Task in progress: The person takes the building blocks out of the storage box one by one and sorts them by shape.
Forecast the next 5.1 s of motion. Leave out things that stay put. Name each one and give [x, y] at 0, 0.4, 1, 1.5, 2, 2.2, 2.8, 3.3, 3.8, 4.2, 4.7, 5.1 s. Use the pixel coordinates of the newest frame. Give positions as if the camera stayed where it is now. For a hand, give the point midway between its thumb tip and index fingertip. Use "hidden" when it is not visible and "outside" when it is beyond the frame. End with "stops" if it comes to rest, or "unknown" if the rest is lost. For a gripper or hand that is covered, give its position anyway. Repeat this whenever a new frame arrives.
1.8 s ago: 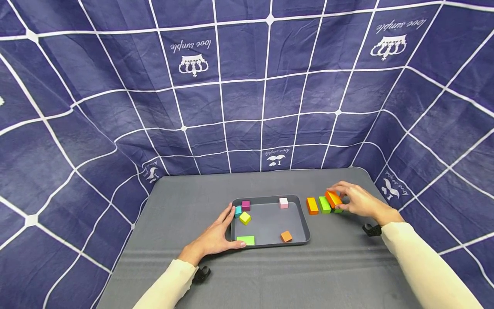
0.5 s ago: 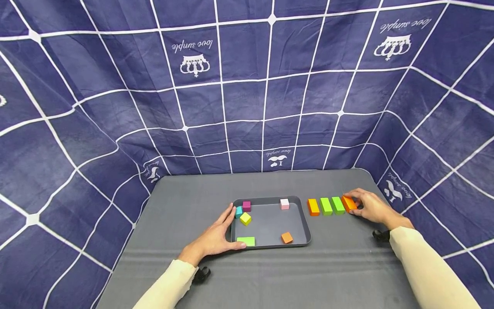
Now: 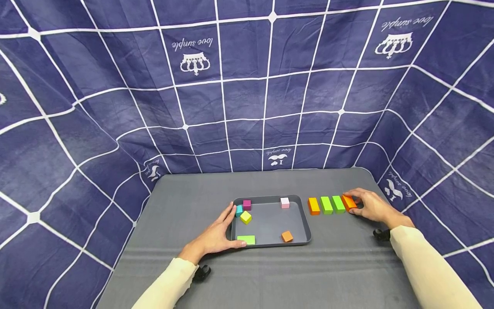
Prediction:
green rectangular block: [246, 239] [246, 239] [246, 239] [246, 239] [246, 239] [246, 239] [246, 239] [246, 239] [249, 238] [251, 234] [256, 227] [262, 221]
right hand: [347, 206] [346, 205] [324, 201] [297, 207] [273, 219] [264, 224] [245, 241] [244, 245] [245, 243] [246, 240] [251, 231] [258, 225]

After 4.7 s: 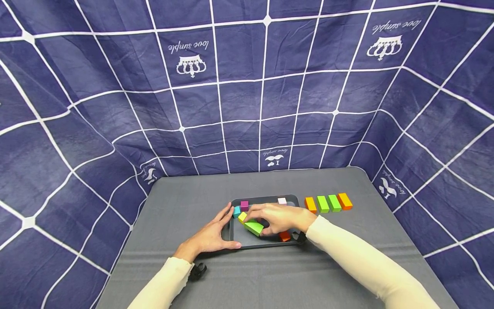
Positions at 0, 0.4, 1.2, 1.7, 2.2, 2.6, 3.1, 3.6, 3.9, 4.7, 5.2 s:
green rectangular block: [254, 227] [260, 222] [278, 207] [292, 201] [308, 196] [321, 195] [340, 193] [354, 194] [356, 196] stops
right hand: [249, 232] [256, 225] [274, 211] [288, 204] [305, 199] [319, 197] [338, 195] [352, 197] [355, 198] [353, 203] [348, 197]

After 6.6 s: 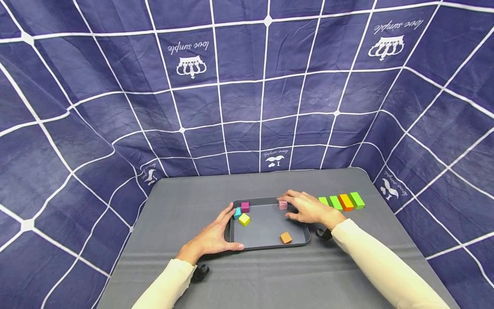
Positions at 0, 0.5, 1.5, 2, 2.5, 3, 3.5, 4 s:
pale pink cube: [283, 204] [283, 209] [283, 209] [290, 206] [301, 204] [314, 211] [317, 221] [317, 223]
right hand: [280, 209] [279, 212] [279, 212] [287, 207] [299, 207] [313, 213] [314, 223] [313, 227]

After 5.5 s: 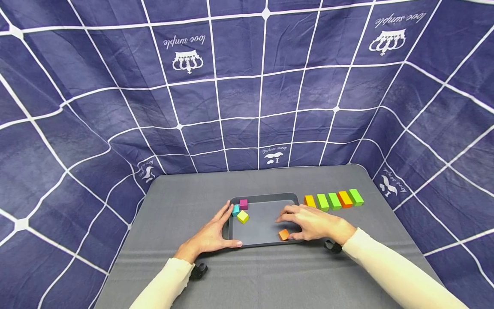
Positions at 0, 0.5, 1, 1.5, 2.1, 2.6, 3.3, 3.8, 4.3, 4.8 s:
orange cube: [284, 234] [284, 234] [282, 233] [285, 229] [293, 221] [302, 216] [316, 210] [327, 213] [330, 217] [329, 218]
right hand: [282, 232] [279, 240] [278, 240] [280, 235] [290, 224] [300, 220] [314, 216] [324, 216] [327, 220] [326, 221]

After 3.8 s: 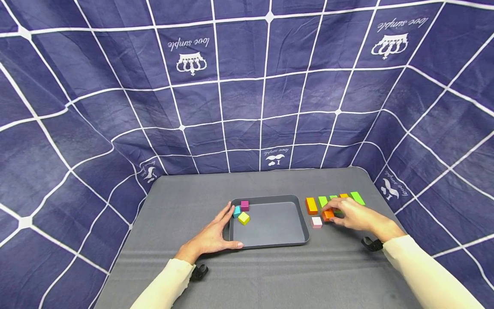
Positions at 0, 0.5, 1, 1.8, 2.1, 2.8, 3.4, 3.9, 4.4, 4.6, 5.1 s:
right hand: [326, 218] [328, 222] [328, 223] [319, 216] [302, 216] [259, 217] [240, 221] [238, 226] [241, 226] stops

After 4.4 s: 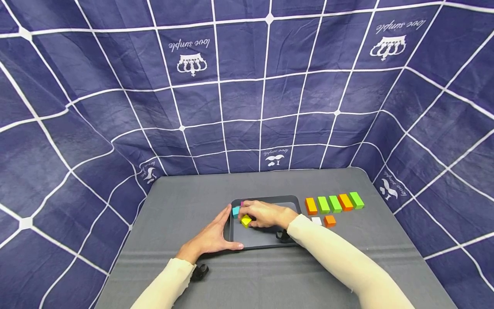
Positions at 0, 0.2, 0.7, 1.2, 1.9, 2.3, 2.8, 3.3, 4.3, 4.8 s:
yellow cube: [246, 221] [247, 221] [249, 221] [255, 217] [279, 207] [292, 204] [311, 205] [327, 208] [341, 214] [342, 218]
right hand: [241, 226] [242, 226] [243, 226] [250, 221] [275, 212] [288, 209] [308, 208] [323, 211] [340, 218] [340, 221]

